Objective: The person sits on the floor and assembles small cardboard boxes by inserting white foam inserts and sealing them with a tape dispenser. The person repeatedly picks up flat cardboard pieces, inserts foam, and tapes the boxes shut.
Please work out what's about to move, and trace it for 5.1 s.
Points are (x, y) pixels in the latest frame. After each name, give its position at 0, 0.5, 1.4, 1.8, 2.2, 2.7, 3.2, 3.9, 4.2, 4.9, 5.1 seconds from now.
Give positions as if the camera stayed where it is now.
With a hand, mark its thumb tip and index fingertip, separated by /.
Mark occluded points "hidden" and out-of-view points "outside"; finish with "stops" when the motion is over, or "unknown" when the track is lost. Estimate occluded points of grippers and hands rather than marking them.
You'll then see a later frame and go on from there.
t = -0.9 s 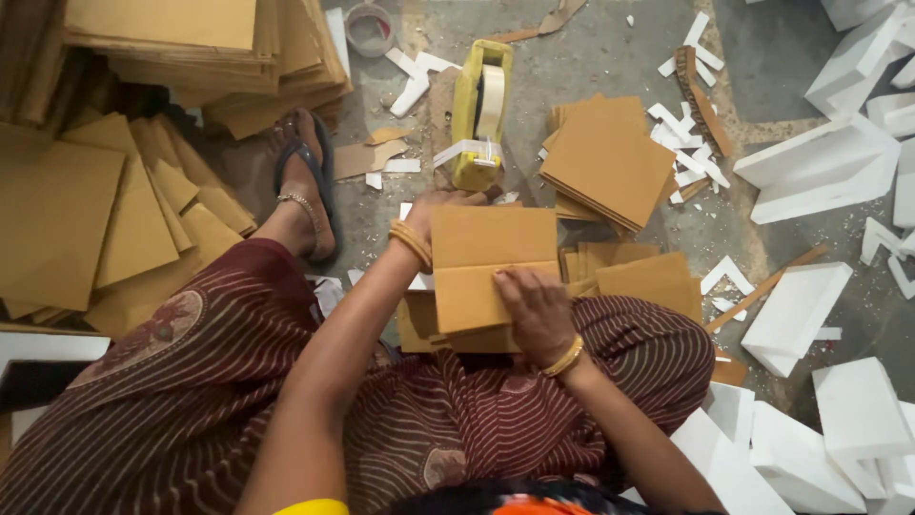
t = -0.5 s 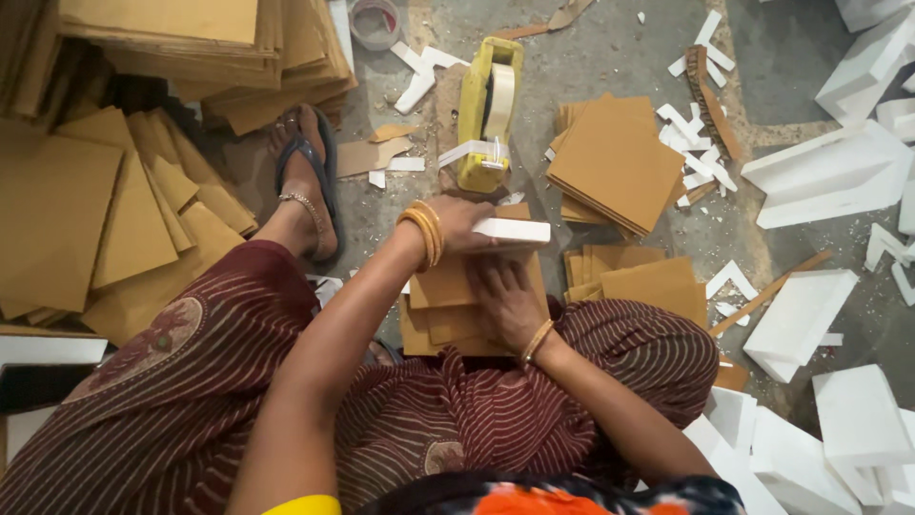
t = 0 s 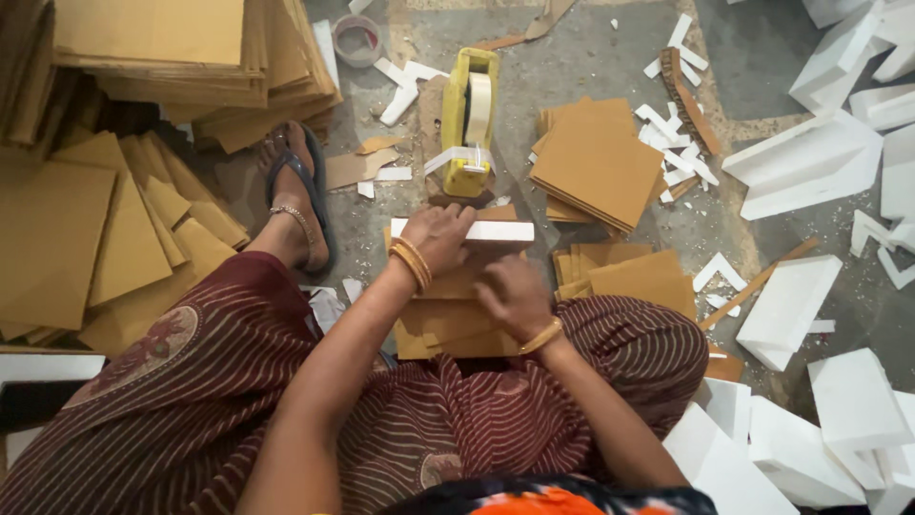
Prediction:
creased brown cardboard piece: (465, 272) (470, 268) (453, 243) (451, 243) (453, 247) (454, 247) (456, 250) (458, 262) (499, 255) (487, 249) (509, 245)
white L-shaped foam insert: (469, 230) (470, 225) (440, 210) (439, 203) (441, 203) (443, 204) (446, 214) (465, 219) (508, 223) (515, 207) (518, 205)
left hand: (464, 243)/(463, 221) (466, 245)/(465, 216) (438, 223)/(438, 205) (442, 215)/(440, 196) (440, 214)/(441, 192) (440, 219)/(441, 195) (440, 221)/(447, 202) (445, 219)/(455, 206) (442, 216)/(446, 197) (448, 212)/(451, 191) (453, 211)/(453, 188)
right hand: (478, 289)/(489, 271) (486, 255)/(516, 205) (509, 158)/(500, 155) (492, 205)/(488, 210) (483, 224)/(480, 229) (510, 205)/(505, 183) (484, 194)/(474, 197) (505, 244)/(509, 212) (582, 246)/(563, 213) (488, 223)/(485, 220) (478, 233)/(475, 228)

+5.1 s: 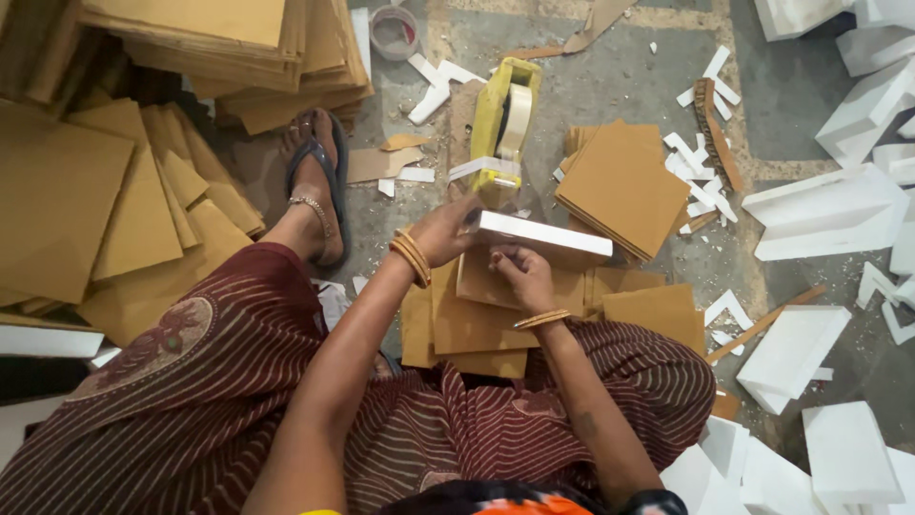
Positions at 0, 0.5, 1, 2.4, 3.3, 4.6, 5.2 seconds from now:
creased brown cardboard piece: (526, 272) (525, 272) (519, 274) (533, 252) (475, 258) (477, 253) (473, 265)
white L-shaped foam insert: (540, 235) (540, 234) (533, 235) (533, 204) (467, 215) (474, 216) (465, 229)
left hand: (475, 233)/(477, 210) (482, 248)/(481, 214) (469, 247)/(477, 218) (496, 229)/(503, 205) (465, 224)/(468, 211) (469, 226)/(476, 204) (462, 239)/(477, 213)
right hand: (495, 256)/(492, 250) (504, 258)/(506, 258) (502, 214)/(502, 214) (544, 285)/(547, 262) (519, 242)/(513, 241) (517, 201)/(510, 204) (505, 206)/(497, 213)

